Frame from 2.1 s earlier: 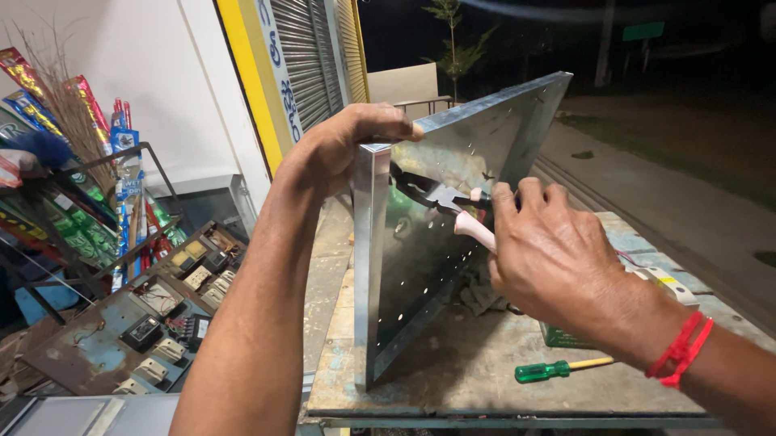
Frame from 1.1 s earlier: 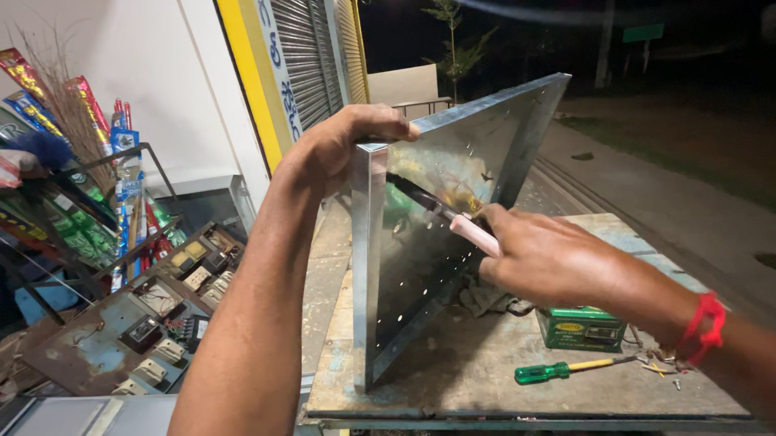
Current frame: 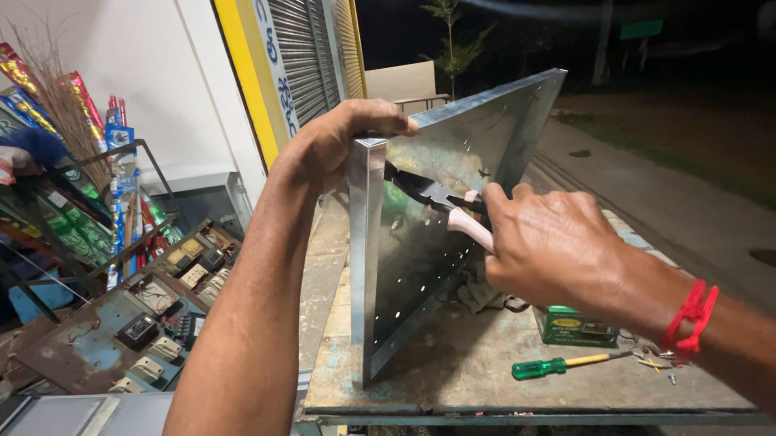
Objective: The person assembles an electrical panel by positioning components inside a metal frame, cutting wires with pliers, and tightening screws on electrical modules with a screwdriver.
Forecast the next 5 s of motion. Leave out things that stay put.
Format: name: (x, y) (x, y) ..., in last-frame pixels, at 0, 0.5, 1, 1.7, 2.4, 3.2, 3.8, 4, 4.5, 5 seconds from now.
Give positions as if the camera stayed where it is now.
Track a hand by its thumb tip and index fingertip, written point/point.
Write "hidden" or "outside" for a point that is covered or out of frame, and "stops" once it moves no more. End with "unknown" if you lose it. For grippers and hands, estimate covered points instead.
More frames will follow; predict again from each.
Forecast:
perforated metal panel with mounted components: (439, 222) (441, 222) (437, 218) (440, 219) (441, 219) (443, 222) (459, 232) (464, 238) (485, 233) (529, 260)
pink-handled pliers: (455, 207) (450, 209) (470, 210) (464, 208) (461, 212) (463, 225) (672, 330) (656, 341) (644, 369) (648, 374)
left hand: (395, 122)/(410, 126) (394, 125)/(409, 130) (380, 116)/(397, 123) (390, 116)/(409, 123) (391, 118)/(409, 123) (371, 116)/(393, 125) (421, 149)/(429, 149) (436, 164)/(437, 160) (480, 170)/(475, 167) (594, 248)/(554, 202)
right hand: (502, 246)/(507, 218) (501, 257)/(502, 234) (509, 252)/(511, 205) (507, 240)/(523, 204) (498, 242)/(519, 220) (505, 261)/(501, 229) (675, 358)/(693, 362) (664, 372)/(684, 368) (611, 323)/(633, 313) (616, 145)/(572, 158)

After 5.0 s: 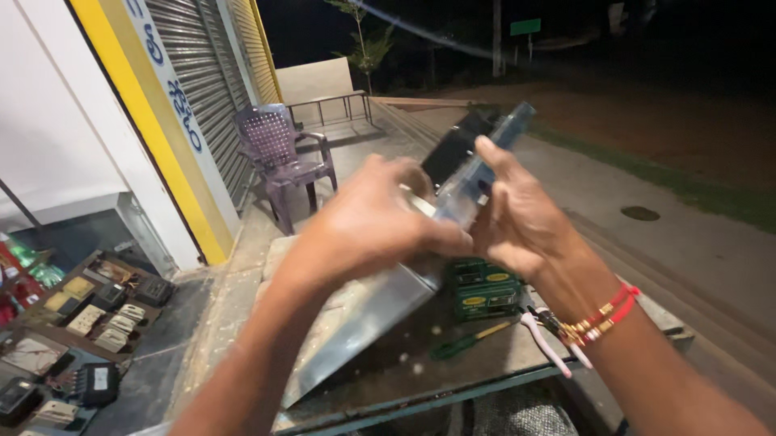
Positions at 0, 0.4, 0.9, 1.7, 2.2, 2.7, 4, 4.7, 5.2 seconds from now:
perforated metal panel with mounted components: (418, 260) (444, 300) (433, 351) (440, 359) (400, 347) (361, 320) (360, 336) (385, 313) (384, 306)
left hand: (464, 243)/(434, 202) (461, 330)/(439, 293) outside/(461, 379) outside outside/(368, 415) (281, 386)/(293, 365) (357, 420)/(318, 343) outside/(299, 353) (305, 411)/(302, 360)
right hand: (479, 143)/(448, 157) (532, 294)/(501, 284) (568, 374)/(524, 362) (571, 378)/(541, 364) (543, 377)/(517, 357) (426, 366)/(420, 357) (437, 344)/(427, 329) (446, 359)/(454, 366) (445, 403)/(449, 417)

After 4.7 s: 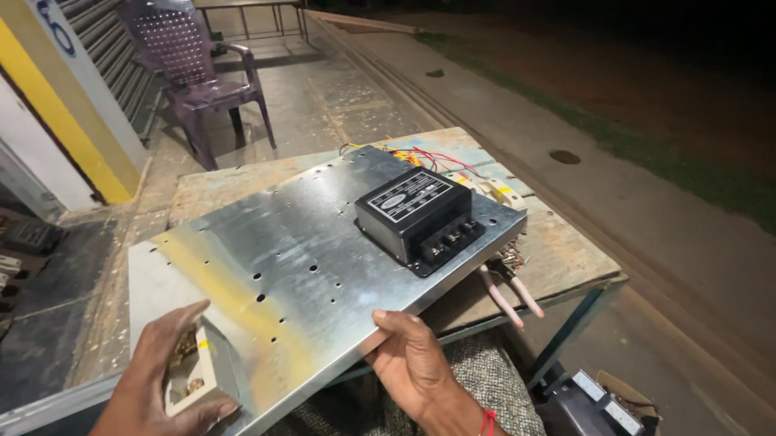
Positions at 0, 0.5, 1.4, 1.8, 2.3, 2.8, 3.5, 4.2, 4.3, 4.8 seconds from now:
perforated metal panel with mounted components: (309, 266) (312, 253) (319, 250) stops
ceramic fuse unit with yellow label: (504, 196) (504, 196) (501, 195) (537, 184) (480, 327) (498, 342) (553, 195) (507, 199) stops
ceramic fuse base: hidden (484, 187) (484, 187) (484, 187) (484, 187) (484, 187) (484, 187) (484, 187) (484, 187) (467, 179)
left hand: (233, 403)/(204, 311) (222, 368)/(215, 314) (448, 345)/(443, 304) (507, 316)/(477, 264) (430, 282)/(450, 294) (463, 303)/(465, 313) (543, 329)/(532, 304) (525, 350)/(510, 327) (528, 350)/(512, 325) (514, 352)/(500, 325)
right hand: (382, 313)/(390, 320) (379, 357)/(382, 369) (496, 191)/(511, 190) (537, 179)/(546, 169) (480, 348)/(496, 306) (497, 377)/(480, 308) (540, 191)/(544, 184) (495, 196)/(494, 176) (489, 183)/(492, 168) (452, 195)/(453, 184)

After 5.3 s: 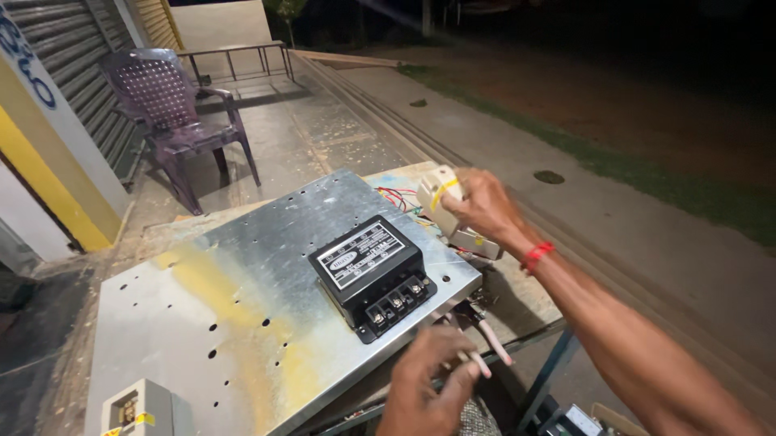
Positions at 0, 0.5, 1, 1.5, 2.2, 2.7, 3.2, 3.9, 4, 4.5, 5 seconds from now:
green-handled screwdriver: hidden hidden hidden hidden hidden hidden (390, 393) (498, 411) (510, 425) (427, 365) (464, 387)
ceramic fuse base: (436, 211) (427, 413) outside outside outside outside outside outside outside outside outside
ceramic fuse carrier with yellow label: (444, 190) (463, 383) outside outside outside outside outside outside outside outside outside
left hand: (472, 373)/(474, 353) (401, 346)/(400, 305) outside/(417, 417) (393, 408)/outside (387, 415)/outside (338, 406)/(366, 431) (329, 415)/(355, 435) (292, 434)/outside (294, 432)/outside outside/(328, 394) outside/(214, 427)
right hand: (444, 197)/(447, 186) (451, 391)/(450, 333) outside outside outside (409, 394)/(419, 368) (402, 400)/(388, 373) outside outside (425, 433)/(432, 394) outside/(461, 428)

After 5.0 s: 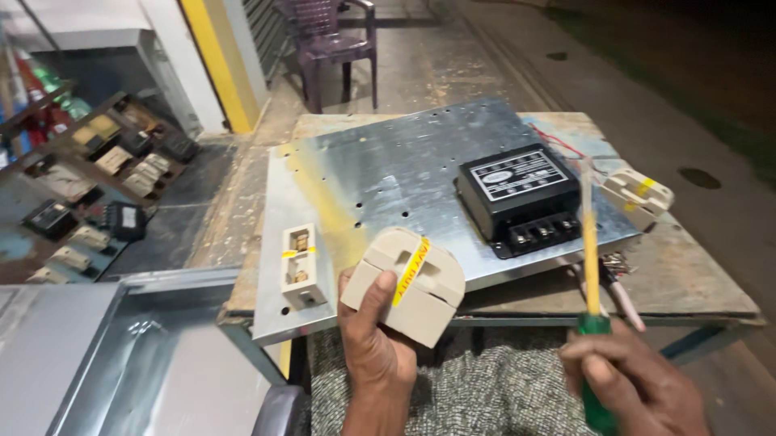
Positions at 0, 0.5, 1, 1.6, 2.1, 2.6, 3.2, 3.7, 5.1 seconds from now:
green-handled screwdriver: (593, 317) (534, 365) (512, 357) (458, 378) (472, 373) (475, 367) (508, 325) (480, 346) (714, 283)
ceramic fuse base: (398, 308) (369, 279) (369, 270) (368, 268) (372, 267) (378, 271) (391, 274) (386, 277) (543, 319)
ceramic fuse carrier with yellow label: (418, 264) (396, 237) (397, 237) (391, 232) (400, 236) (402, 233) (418, 239) (416, 242) (592, 295)
left hand: (386, 279)/(374, 266) (369, 249)/(345, 241) (381, 242)/(350, 239) (371, 233)/(343, 236) (375, 234)/(351, 236) (370, 232)/(357, 235) (377, 241)/(368, 243) (373, 240)/(362, 247) (534, 252)/(531, 255)
right hand: (593, 369)/(575, 350) (554, 383)/(548, 352) (521, 379)/(507, 333) (451, 398)/(460, 344) (470, 381)/(471, 335) (475, 383)/(476, 331) (516, 350)/(501, 315) (481, 369)/(473, 313) (702, 291)/(705, 288)

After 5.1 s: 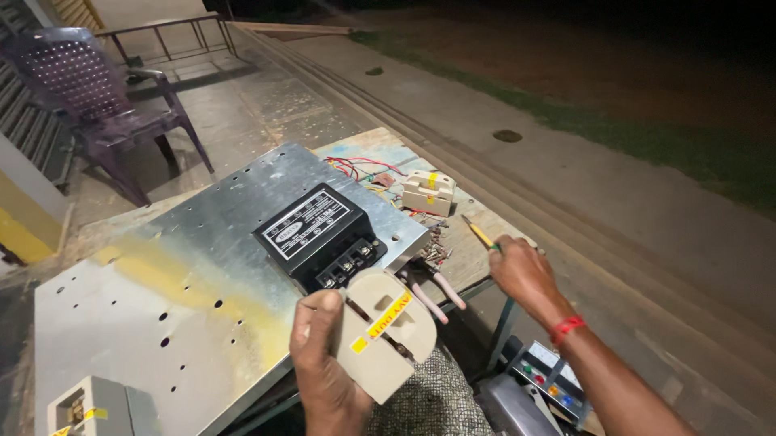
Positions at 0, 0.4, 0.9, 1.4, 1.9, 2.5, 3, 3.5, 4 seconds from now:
green-handled screwdriver: (493, 247) (486, 253) (463, 263) stops
ceramic fuse base: (361, 357) (390, 370) (385, 374) (385, 370) (395, 411) (357, 408) (338, 294) (400, 254) (391, 282)
ceramic fuse carrier with yellow label: (394, 312) (434, 346) (433, 367) (424, 356) (444, 401) (498, 351) (412, 225) (440, 237) (451, 264)
left hand: (329, 299)/(335, 299) (387, 316)/(384, 304) (419, 354)/(398, 315) (411, 425)/(392, 351) outside/(389, 396) (343, 430)/(359, 374) (367, 316)/(333, 264) (406, 268)/(397, 236) (393, 292)/(379, 272)
right hand: (495, 253)/(499, 248) (466, 258)/(470, 234) (402, 383)/(414, 327) (410, 409)/(408, 336) outside/(434, 380) (501, 363)/(498, 332) (439, 192)/(429, 197) (436, 244)/(444, 238) (442, 273)/(449, 260)

